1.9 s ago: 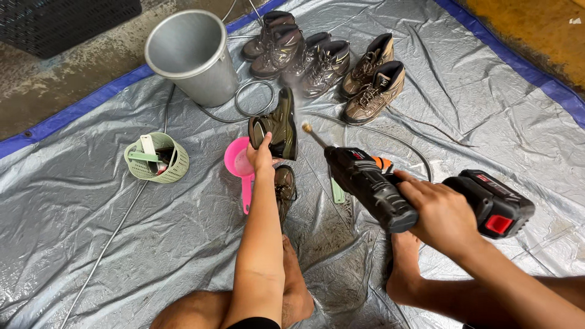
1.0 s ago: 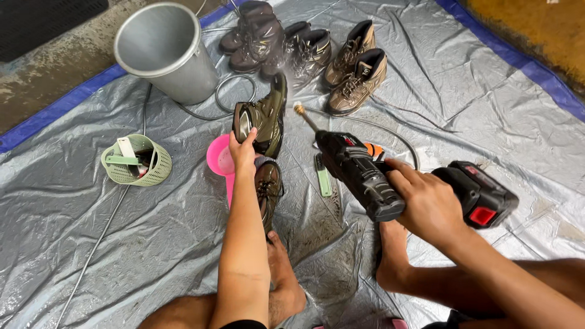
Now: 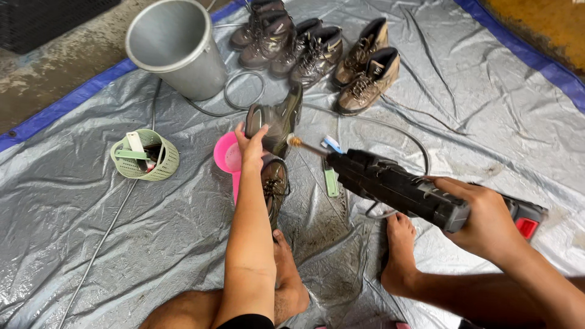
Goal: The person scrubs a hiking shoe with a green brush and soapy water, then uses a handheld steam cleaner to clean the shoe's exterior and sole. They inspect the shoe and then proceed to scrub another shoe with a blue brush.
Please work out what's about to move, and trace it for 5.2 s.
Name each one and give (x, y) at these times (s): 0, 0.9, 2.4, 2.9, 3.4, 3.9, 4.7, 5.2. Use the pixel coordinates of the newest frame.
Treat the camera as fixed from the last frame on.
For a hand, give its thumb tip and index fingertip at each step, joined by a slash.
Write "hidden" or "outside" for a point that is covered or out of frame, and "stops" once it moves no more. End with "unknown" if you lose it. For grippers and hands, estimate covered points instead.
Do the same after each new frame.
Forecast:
olive-brown hiking shoe: (278, 121) (285, 109) (282, 134) (285, 122) (275, 128) (279, 125) (277, 127) (309, 124)
black cordless spray washer gun: (402, 190) (405, 167) (395, 191) (418, 169) (445, 166) (384, 152) (377, 182) (374, 180)
left hand: (266, 126)/(243, 121) (296, 132)/(269, 86) (276, 116)/(254, 119) (286, 140)/(264, 116) (263, 156)/(248, 118) (271, 153)/(254, 115) (260, 163)/(237, 118) (309, 183)/(274, 158)
right hand: (445, 215)/(426, 183) (426, 194)/(429, 178) (421, 216)/(430, 214) (440, 196)/(454, 198) (463, 201)/(471, 190) (403, 175)/(405, 156) (387, 184)/(388, 175) (324, 85)/(323, 79)

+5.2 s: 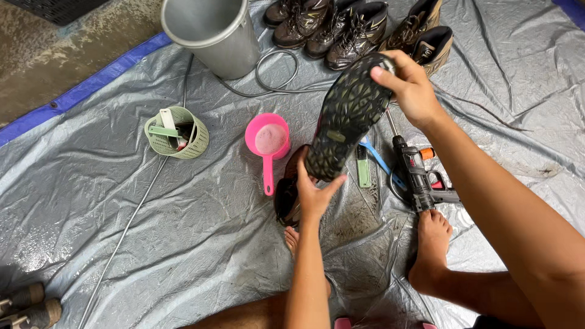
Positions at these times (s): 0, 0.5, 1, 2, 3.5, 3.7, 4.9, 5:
olive-brown hiking shoe: (350, 114) (327, 108) (331, 101) (339, 94) (349, 99) (347, 100) (358, 117) (353, 114)
left hand: (344, 177)/(308, 148) (357, 167)/(308, 147) (367, 161)/(314, 141) (373, 159)/(319, 139) (383, 162)/(326, 138) (382, 162)/(325, 139) (354, 158)/(342, 150) (360, 157)/(341, 146)
right hand: (373, 73)/(372, 65) (343, 69)/(337, 47) (345, 52)/(337, 41) (360, 47)/(355, 27) (370, 56)/(372, 29) (368, 58)/(371, 31) (381, 103)/(368, 117) (377, 103)/(374, 114)

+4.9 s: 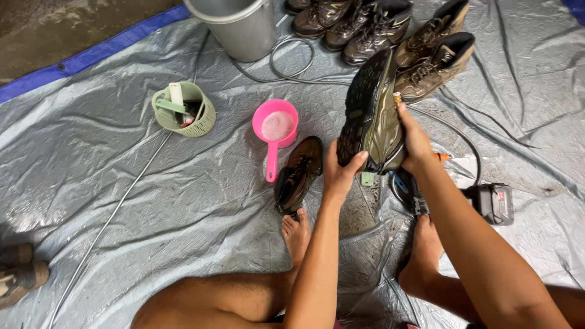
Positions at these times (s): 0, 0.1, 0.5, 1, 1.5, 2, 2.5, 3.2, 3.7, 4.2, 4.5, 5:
olive-brown hiking shoe: (373, 111) (368, 108) (367, 104) (283, 118) (223, 137) (234, 153) (227, 151) stops
olive-brown hiking shoe: (298, 175) (298, 175) (298, 175) (298, 175) (298, 175) (298, 175) (302, 174) (355, 146) (347, 146) (337, 153) stops
blue long-handled brush: (399, 182) (399, 182) (399, 182) (399, 182) (399, 182) (399, 182) (399, 182) (397, 145) (388, 144) (378, 142) (391, 90) (314, 96)
left hand: (365, 153)/(353, 143) (371, 152)/(353, 139) (381, 150)/(354, 134) (291, 166)/(255, 139) (251, 176)/(214, 157) (223, 170)/(212, 160) (222, 159)/(197, 143) (351, 141)/(353, 136) (347, 153)/(347, 137) (333, 155)/(331, 146) (334, 154)/(330, 143) (337, 146)/(329, 139)
right hand: (399, 99)/(382, 114) (395, 98)/(389, 111) (387, 99)/(383, 122) (300, 102)/(301, 93) (219, 142)/(228, 128) (283, 203)/(284, 193) (311, 188)/(308, 188) (385, 167)/(388, 158) (387, 173)/(389, 173) (381, 163)/(390, 160) (386, 129)/(388, 121) (343, 115)/(338, 108)

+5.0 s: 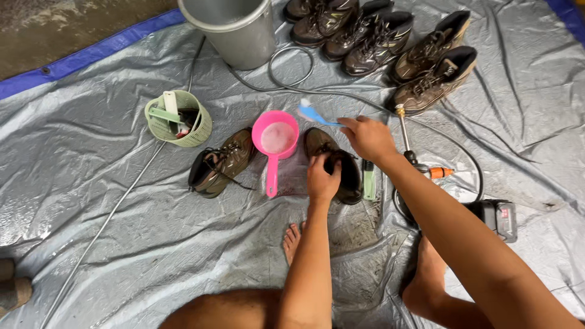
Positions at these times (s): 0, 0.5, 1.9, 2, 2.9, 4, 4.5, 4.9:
olive-brown hiking shoe: (335, 164) (331, 176) (337, 167) (338, 163) (352, 160) (344, 160) (348, 156) (341, 154)
blue long-handled brush: (322, 119) (286, 132) (365, 150) (371, 159) (374, 166) hidden hidden hidden
left hand: (338, 160)/(330, 153) (279, 162)/(276, 166) (337, 158)/(332, 154) (334, 152)/(332, 149) (357, 160)/(358, 160) (350, 166)/(353, 153) (364, 187)/(354, 159) (367, 189)/(354, 159)
right hand: (345, 130)/(339, 123) (305, 134)/(305, 134) (407, 155)/(401, 153) (407, 160)/(403, 154) (371, 177)/(371, 172) (355, 173)/(357, 166) (365, 173)/(364, 173) (353, 160)/(356, 155)

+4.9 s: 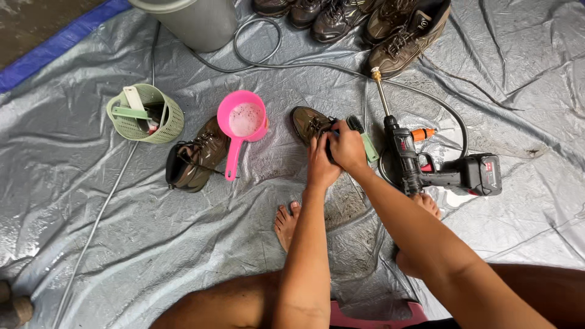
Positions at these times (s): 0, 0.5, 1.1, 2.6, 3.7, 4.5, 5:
olive-brown hiking shoe: (316, 130) (320, 134) (336, 116) (333, 120) (315, 137) stops
blue long-handled brush: hidden (344, 143) (349, 141) (347, 135) (325, 151) (330, 149) (323, 143)
left hand: (347, 163)/(331, 133) (346, 161)/(328, 128) (343, 166)/(350, 120) (350, 162)/(340, 128) (311, 136)/(310, 132) (311, 136)/(315, 133) (315, 133)/(317, 129)
right hand: (330, 134)/(333, 128) (341, 146)/(339, 147) (358, 133)/(362, 135) (356, 140)/(359, 134) (339, 158)/(343, 158) (340, 144)/(345, 147) (337, 148)/(339, 151)

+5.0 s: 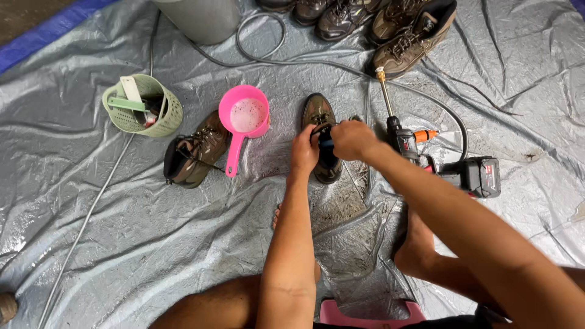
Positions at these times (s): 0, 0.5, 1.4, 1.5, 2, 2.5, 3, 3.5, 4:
olive-brown hiking shoe: (322, 136) (320, 138) (323, 141) (321, 142) (313, 124) (317, 135) (331, 125) stops
blue long-handled brush: (326, 143) (333, 136) (347, 122) (319, 104) (258, 119) (286, 107) (359, 152) (369, 159) (372, 156)
left hand: (317, 132)/(319, 128) (318, 135)/(318, 128) (314, 134)/(316, 122) (313, 136)/(314, 123) (307, 150)/(301, 130) (326, 178)/(320, 130) (347, 170)/(358, 127) (351, 170)/(364, 128) (348, 168)/(364, 127)
right hand: (341, 148)/(342, 150) (337, 146)/(342, 146) (382, 115)/(379, 114) (349, 102)/(346, 98) (265, 117)/(270, 116) (321, 103)/(315, 102) (371, 156)/(366, 153) (382, 157)/(381, 158) (384, 153)/(385, 153)

